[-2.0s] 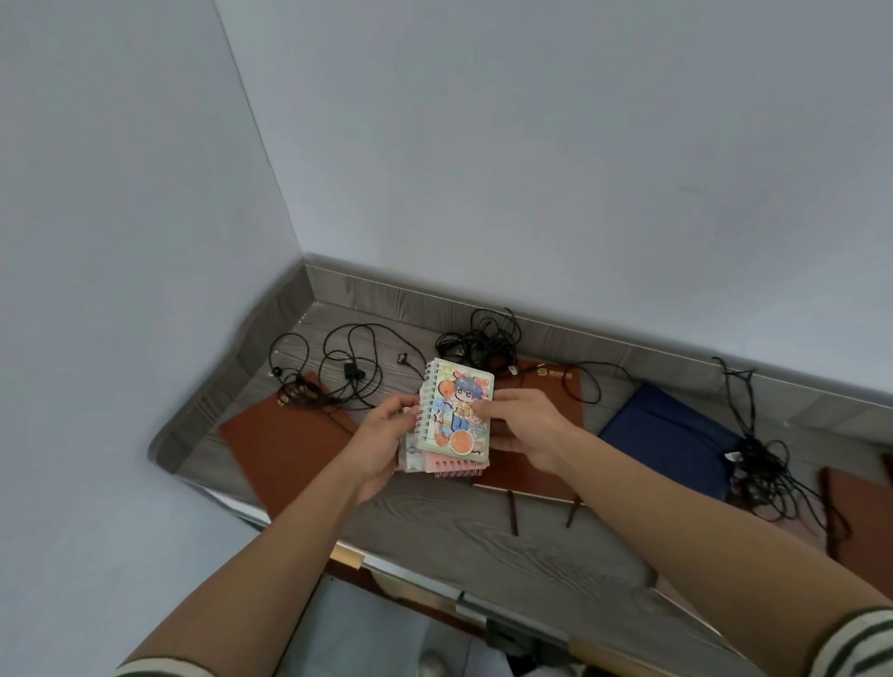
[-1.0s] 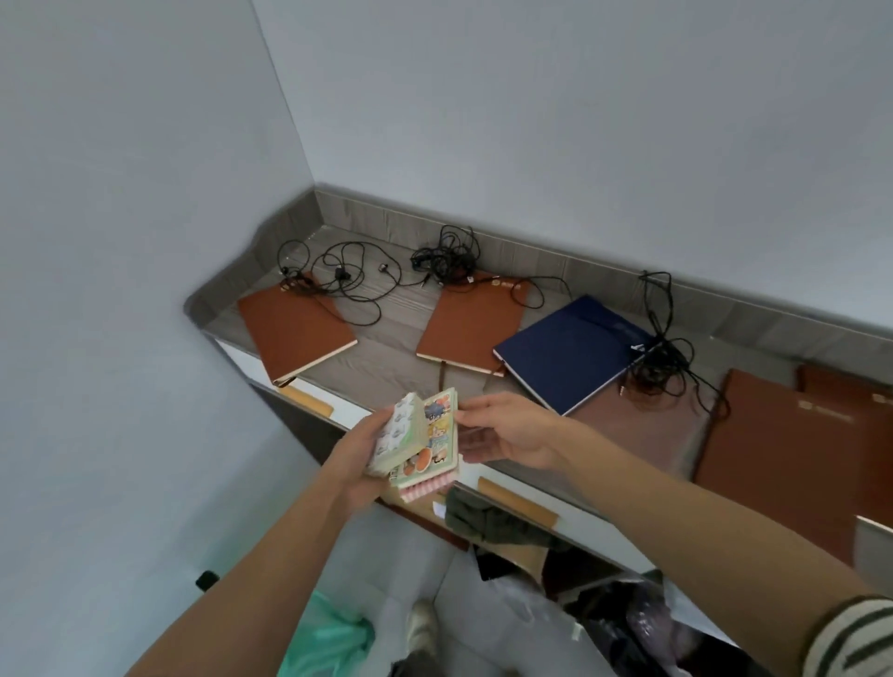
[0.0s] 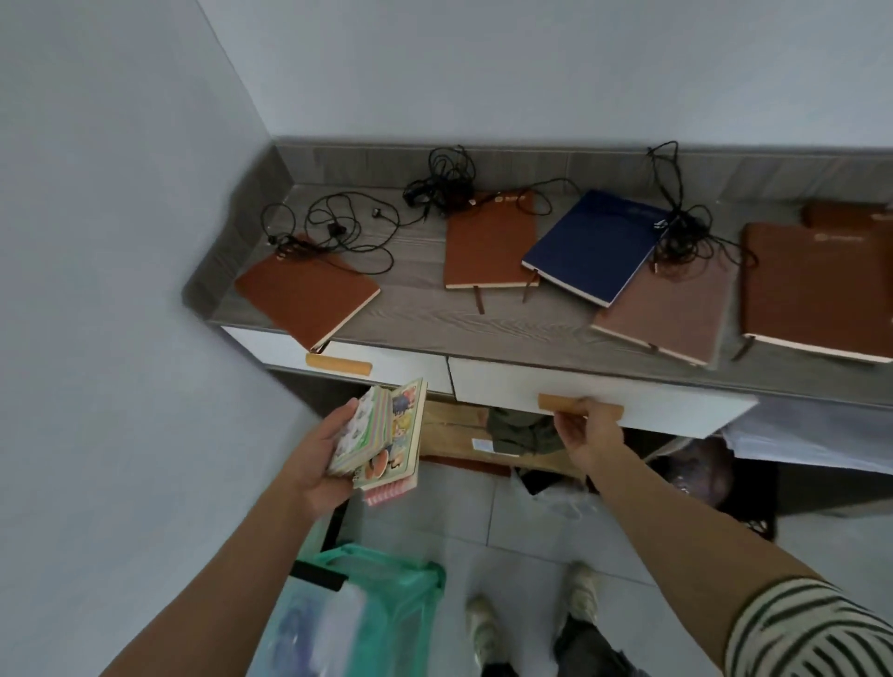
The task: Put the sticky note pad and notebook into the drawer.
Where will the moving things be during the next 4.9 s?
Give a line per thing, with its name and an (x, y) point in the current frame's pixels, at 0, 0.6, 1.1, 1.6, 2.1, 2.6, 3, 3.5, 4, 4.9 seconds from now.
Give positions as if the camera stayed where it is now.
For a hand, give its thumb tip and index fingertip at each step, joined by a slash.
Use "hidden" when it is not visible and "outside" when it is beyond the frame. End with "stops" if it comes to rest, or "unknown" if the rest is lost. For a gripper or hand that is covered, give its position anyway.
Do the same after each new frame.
stack of small patterned notepads: (381, 438) (400, 428) (404, 430) (429, 428) (453, 415) (447, 424) (517, 428) (643, 452) (670, 465) (672, 461)
white drawer with wooden handle: (582, 401) (582, 466) (577, 491) (572, 497) (570, 474) (561, 459) stops
left hand: (361, 404)/(392, 412) (387, 396)/(416, 405) (392, 395)/(418, 405) (417, 395)/(441, 409) (443, 383)/(464, 396) (437, 393)/(459, 405) (510, 390)/(518, 401) (648, 419)/(619, 421) (640, 440)/(645, 441) (638, 424)/(637, 422)
right hand: (569, 408)/(572, 405) (567, 510)/(573, 500) (555, 533)/(559, 523) (561, 538)/(555, 534) (570, 524)/(574, 508) (576, 521)/(574, 519) (619, 441)/(607, 440) (729, 448)/(717, 456) (722, 446)/(715, 448) (731, 431)/(731, 437)

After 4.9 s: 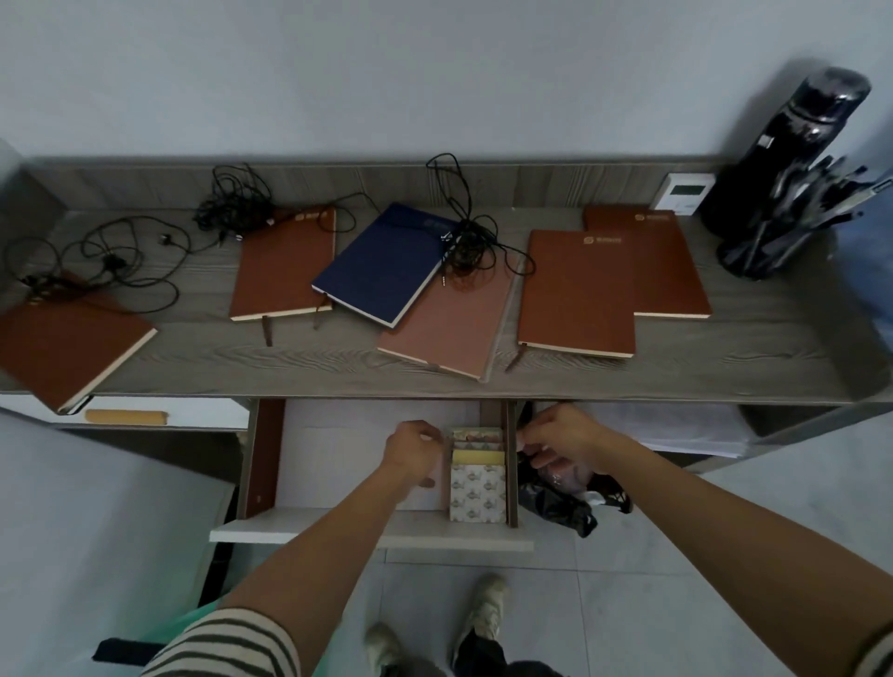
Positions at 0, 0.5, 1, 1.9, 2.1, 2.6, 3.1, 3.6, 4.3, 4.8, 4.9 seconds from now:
navy blue notebook: (389, 264) (389, 264) (389, 264) (387, 277) (389, 291) (456, 330) (453, 370) (456, 396) stops
brown leather notebook: (578, 292) (578, 292) (578, 292) (578, 292) (578, 292) (584, 271) (483, 281) (456, 314) (453, 319) (450, 377) (454, 384)
brown leather notebook: (659, 261) (659, 261) (659, 261) (659, 261) (659, 261) (659, 261) (659, 261) (659, 261) (621, 254) (472, 295) (462, 307)
left hand: (439, 440)/(442, 437) (320, 361)/(326, 370) (230, 253)/(235, 259) (338, 251)/(352, 258) (349, 256)/(362, 267) (423, 308)/(433, 308) (382, 274)/(427, 302) (405, 274)/(430, 301) (427, 286)/(429, 303) (379, 272)/(422, 301) (375, 273)/(420, 299)
right hand: (517, 436)/(520, 442) (448, 332)/(451, 339) (399, 265)/(420, 263) (426, 239)/(430, 267) (568, 256)/(604, 264) (597, 245)/(609, 251) (517, 246)/(506, 261) (492, 285)/(517, 309) (642, 244)/(648, 254) (502, 269)/(493, 276) (493, 285)/(490, 300)

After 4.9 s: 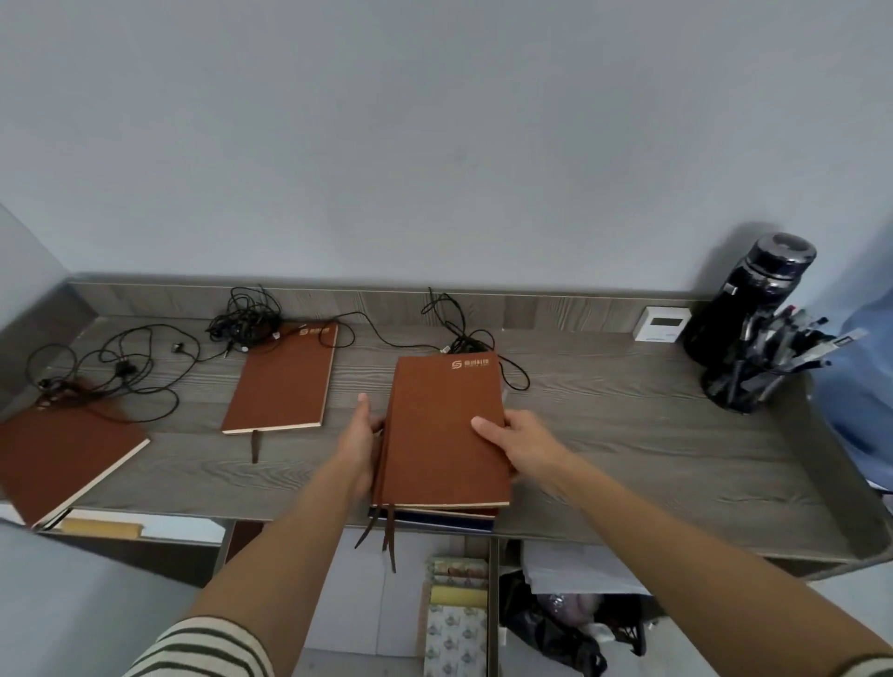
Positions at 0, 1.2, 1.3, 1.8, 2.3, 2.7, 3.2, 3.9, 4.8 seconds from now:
navy blue notebook: (435, 523) (281, 497) (282, 495) (286, 498) (278, 501) (228, 510) (219, 503) (216, 512) (5, 532)
brown leather notebook: (435, 512) (249, 486) (247, 484) (243, 487) (215, 492) (194, 495) (186, 490) (180, 499) outside
brown leather notebook: (446, 431) (287, 419) (287, 417) (261, 420) (238, 460) (218, 496) (206, 490) (206, 497) outside
pinkish plastic-wrapped notebook: hidden (396, 421) (393, 414) (278, 393) (252, 413) (214, 423) (199, 422) (151, 435) (38, 430)
brown leather notebook: (283, 378) (283, 378) (283, 378) (283, 378) (283, 378) (283, 378) (307, 361) (229, 411) outside
left hand: (364, 396)/(407, 420) (259, 393)/(271, 407) (258, 392)/(272, 407) (239, 376)/(273, 404) (233, 371)/(273, 396) (183, 400)/(216, 420) (161, 406)/(194, 421) (132, 386)/(201, 414) outside
right hand: (475, 416)/(473, 428) (429, 425)/(446, 435) (436, 414)/(447, 424) (334, 388)/(340, 396) (286, 405)/(329, 415) (312, 363)/(329, 376) (320, 341)/(325, 343) (251, 396)/(261, 388) (73, 459)/(132, 460)

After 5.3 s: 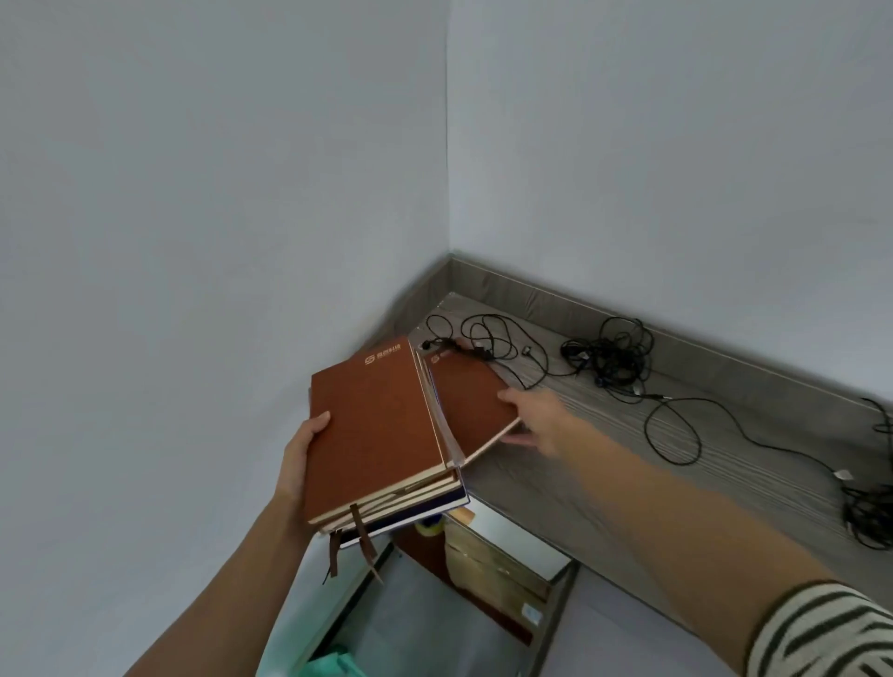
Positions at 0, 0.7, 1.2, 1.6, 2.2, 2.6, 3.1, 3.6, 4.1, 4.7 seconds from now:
navy blue notebook: (407, 514) (463, 533) (498, 531) (583, 330) (581, 342) (576, 342) (610, 334) (657, 613) outside hidden
brown leather notebook: (400, 505) (459, 523) (527, 420) (581, 337) (581, 354) (576, 353) (609, 339) (657, 611) outside hidden
brown leather notebook: (396, 498) (456, 515) (523, 422) (577, 346) (580, 365) (575, 364) (609, 343) (657, 609) outside hidden
pinkish plastic-wrapped notebook: (444, 426) (455, 510) (403, 382) (571, 356) (580, 376) (575, 376) (608, 348) (657, 606) outside hidden
brown leather notebook: (374, 430) (438, 485) (523, 430) (635, 356) (651, 368) (641, 373) (706, 366) outside outside hidden
brown leather notebook: (469, 398) (463, 420) (475, 432) (578, 426) (578, 441) (571, 443) (592, 443) outside outside outside
left hand: (336, 418)/(360, 424) (395, 408)/(433, 424) (450, 422)/(451, 417) (528, 442)/(534, 369) (553, 464)/(537, 359) (536, 457)/(535, 367) (560, 447)/(559, 370) (616, 616)/(597, 624) outside outside
right hand: (497, 397)/(502, 405) (523, 410)/(515, 396) (514, 449)/(527, 416) (599, 466)/(599, 390) (594, 470)/(599, 381) (591, 471)/(601, 379) (613, 469)/(610, 392) (703, 663)/(672, 649) outside outside

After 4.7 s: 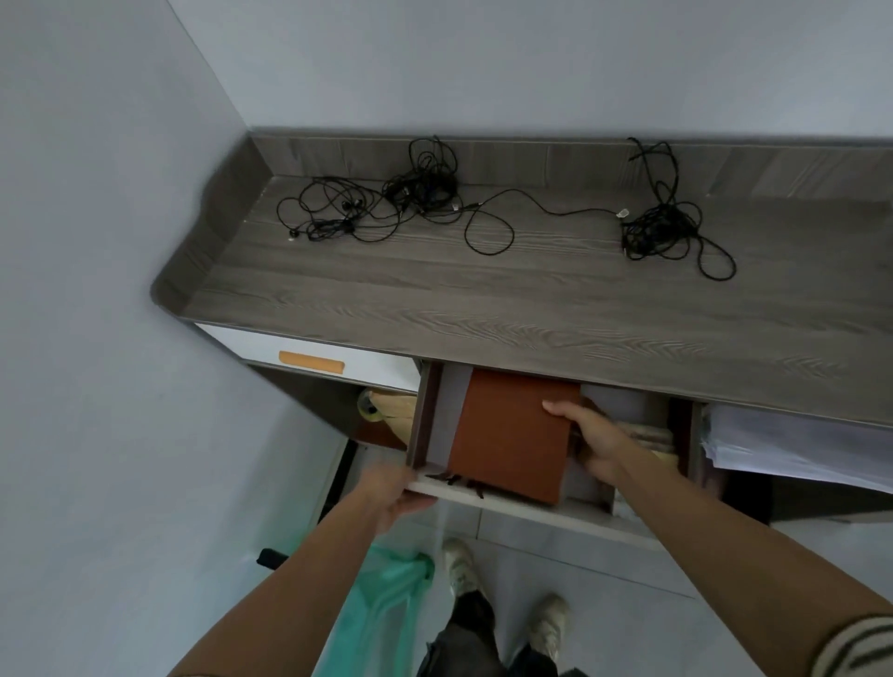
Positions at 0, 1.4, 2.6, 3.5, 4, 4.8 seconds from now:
brown leather notebook: (513, 433) (470, 422) stops
bundled black cable: (661, 228) (661, 228) (601, 154) (690, 6) (724, 85) (558, 442)
tangled black earphone bundle: (424, 183) (424, 183) (446, 205) (392, 64) (450, 245) (426, 279)
loosely looped black earphones: (332, 211) (332, 211) (332, 211) (391, 196) (372, 204) (372, 204)
left hand: (418, 480)/(425, 475) (447, 347)/(441, 356) (442, 221)/(438, 211) (394, 23)/(391, 35) (442, 214)/(440, 221) (416, 251)/(417, 255)
right hand: (538, 405)/(537, 407) (632, 277)/(638, 268) (584, 115)/(593, 147) outside (696, 15)/(653, 37) (553, 463)/(562, 419)

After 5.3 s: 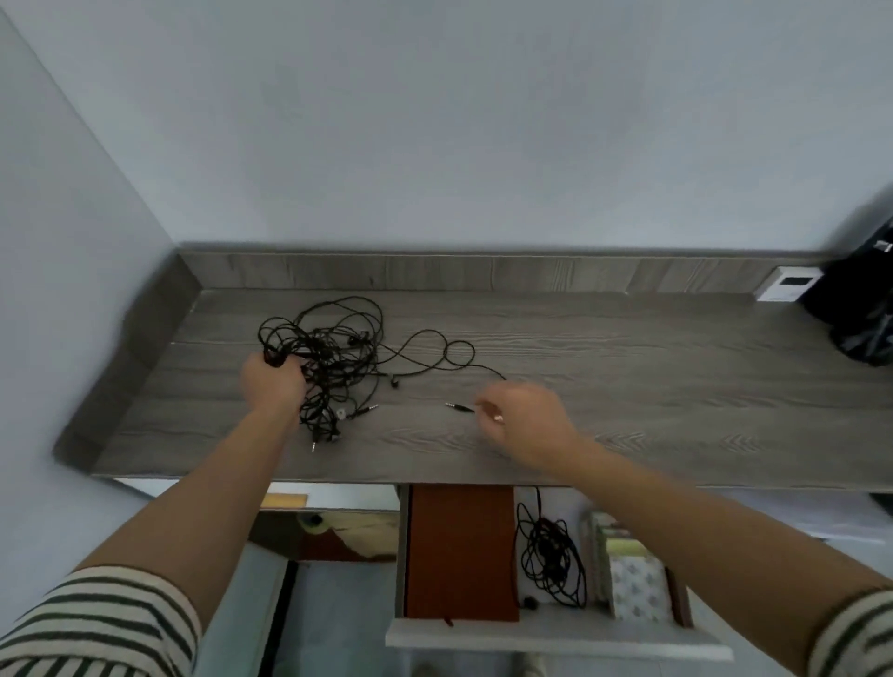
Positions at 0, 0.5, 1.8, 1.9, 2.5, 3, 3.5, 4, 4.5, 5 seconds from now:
white drawer with wooden handle: (544, 597) (544, 597) (544, 597) (544, 597) (544, 597) (544, 597) (544, 597) (536, 595) (526, 579) (529, 524)
tangled black earphone bundle: (310, 373) (251, 417) (572, 562) (573, 559) (579, 560) (579, 554) (593, 560) stops
loosely looped black earphones: (356, 339) (324, 348) (609, 561) (609, 558) (593, 529) (594, 521) (596, 522) (594, 520) (596, 511) hidden
left hand: (290, 361)/(294, 357) (240, 409)/(250, 412) (539, 516)/(527, 514) (533, 516)/(518, 503) (534, 585)/(546, 584) (546, 584)/(540, 531) (488, 586)/(488, 579) (412, 629)/(387, 630) (471, 592)/(466, 599) (483, 509)/(471, 507)
right hand: (479, 405)/(475, 404) (342, 396)/(343, 347) (608, 529)/(606, 522) (608, 508)/(601, 503) (618, 532)/(617, 523) (616, 516)/(624, 509) (670, 549)/(684, 562) (643, 528)/(641, 529) (672, 603)/(671, 619) (672, 499)/(666, 509)

